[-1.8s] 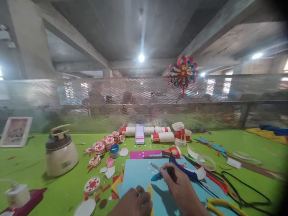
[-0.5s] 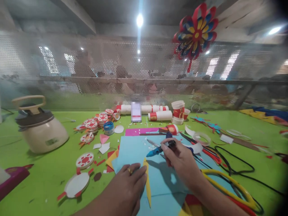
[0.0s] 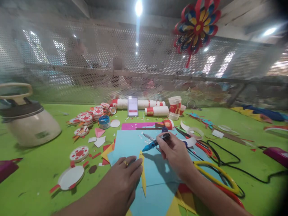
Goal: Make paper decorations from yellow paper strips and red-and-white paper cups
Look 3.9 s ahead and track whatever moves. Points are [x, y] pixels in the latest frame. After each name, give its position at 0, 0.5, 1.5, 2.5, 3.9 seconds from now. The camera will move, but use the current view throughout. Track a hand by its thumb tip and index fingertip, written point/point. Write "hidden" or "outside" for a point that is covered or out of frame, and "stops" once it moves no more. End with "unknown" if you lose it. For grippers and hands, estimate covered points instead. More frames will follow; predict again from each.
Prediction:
right hand: [157, 137]/[158, 141] [158, 138]/[159, 142] [155, 140]/[156, 145] [154, 142]/[155, 146] [164, 135]/[164, 141]

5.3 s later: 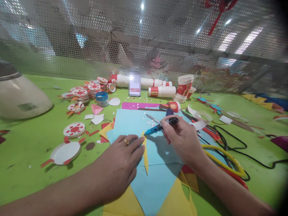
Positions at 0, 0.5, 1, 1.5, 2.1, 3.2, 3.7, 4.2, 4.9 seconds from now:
blue and black pen: [160, 127] [159, 127] [172, 121] [169, 123] [153, 105] [104, 87] [104, 92] stops
left hand: [135, 162]/[144, 152] [136, 161]/[144, 151] [136, 162]/[146, 152] [136, 162]/[146, 152] [138, 167]/[146, 155] [142, 149]/[143, 146] unknown
right hand: [163, 121]/[163, 127] [160, 122]/[162, 128] [175, 113]/[176, 121] [174, 115]/[173, 123] [155, 98]/[154, 100] [101, 85]/[104, 84] [139, 102]/[142, 104] [178, 173]/[169, 165] [154, 156]/[158, 158]

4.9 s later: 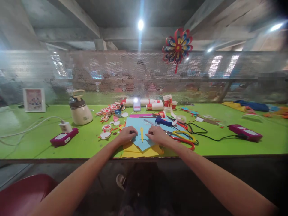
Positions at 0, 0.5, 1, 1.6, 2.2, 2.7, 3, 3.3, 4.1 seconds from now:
pointed yellow paper strip: [142, 134] [142, 131] [143, 130] [141, 128] [134, 125] [132, 126] [131, 123] [132, 123] [129, 125]
left hand: [135, 134]/[138, 135] [143, 134]/[138, 134] [142, 131]/[140, 129] [143, 129]/[139, 130] [136, 125]/[136, 127] [134, 127]/[134, 129] [131, 127]/[133, 127] stops
right hand: [146, 134]/[148, 135] [149, 136]/[149, 137] [148, 133]/[148, 131] [154, 126]/[154, 126] [157, 125]/[155, 120] [162, 125]/[160, 118] [161, 128]/[160, 117] [160, 129]/[159, 118] [158, 131]/[156, 123]

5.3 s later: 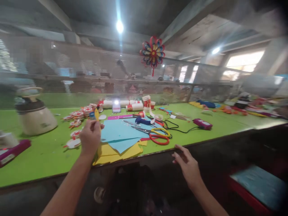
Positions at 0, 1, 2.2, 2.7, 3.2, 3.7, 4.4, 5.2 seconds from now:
pointed yellow paper strip: [97, 118] [108, 122] [112, 125] [125, 121] [126, 126] [126, 127] [128, 122] [127, 127]
left hand: [100, 123]/[100, 122] [108, 125]/[109, 124] [113, 125]/[114, 129] [90, 119]/[91, 121] [89, 126]/[89, 125] [84, 113]/[83, 116] [129, 120]/[129, 122] [128, 123]/[129, 125]
right hand: [177, 153]/[177, 146] [181, 152]/[181, 152] [113, 123]/[116, 125] [126, 118]/[128, 120] [126, 122]/[129, 125] [127, 122]/[129, 125] [131, 118]/[130, 120] [127, 122]/[129, 125]

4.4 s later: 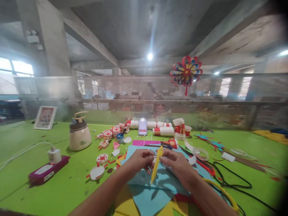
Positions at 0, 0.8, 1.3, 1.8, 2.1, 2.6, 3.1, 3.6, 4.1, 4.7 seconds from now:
pointed yellow paper strip: [157, 163] [154, 170] [153, 169] [150, 163] [151, 163] [153, 168] [153, 168] [154, 169] [154, 171] [149, 164]
small white paper piece: [153, 162] [155, 166] [156, 170] [155, 162] [156, 163] [154, 165] [153, 165] [152, 165] hidden hidden
left hand: [158, 158]/[157, 159] [156, 164]/[157, 165] [161, 169]/[156, 167] [157, 163]/[153, 162] [157, 163]/[153, 163] [161, 168]/[154, 167] [157, 164]/[155, 167] [157, 166]/[154, 166] [157, 169]/[154, 167] [152, 162]/[148, 161]
right hand: [160, 157]/[159, 158] [155, 163]/[158, 166] [155, 162]/[158, 167] [156, 162]/[156, 162] [156, 161]/[156, 161] [155, 164]/[158, 165] [156, 162]/[160, 167] [155, 163]/[158, 166] [154, 165]/[157, 167] [175, 147]/[175, 150]

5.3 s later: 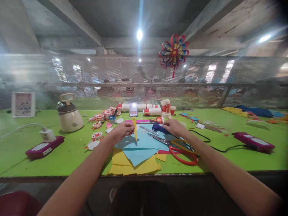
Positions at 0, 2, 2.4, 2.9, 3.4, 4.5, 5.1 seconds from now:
pointed yellow paper strip: [135, 129] outside [150, 120] [139, 120] [141, 126] [140, 125] [139, 127]
dark blue glue gun: [161, 128] [167, 112] [168, 111] [165, 109] [159, 120] [160, 120] [159, 122]
left hand: [137, 128]/[133, 129] [65, 79]/[66, 78] [152, 117]/[149, 119] [141, 120]/[138, 121] [143, 125]/[141, 127] [141, 127]/[139, 127] [142, 128]/[141, 129]
right hand: [163, 125]/[164, 126] [165, 117]/[165, 120] [165, 114]/[165, 118] [164, 111]/[164, 118] [161, 123]/[161, 131] [162, 123]/[161, 131] [160, 124]/[161, 134]

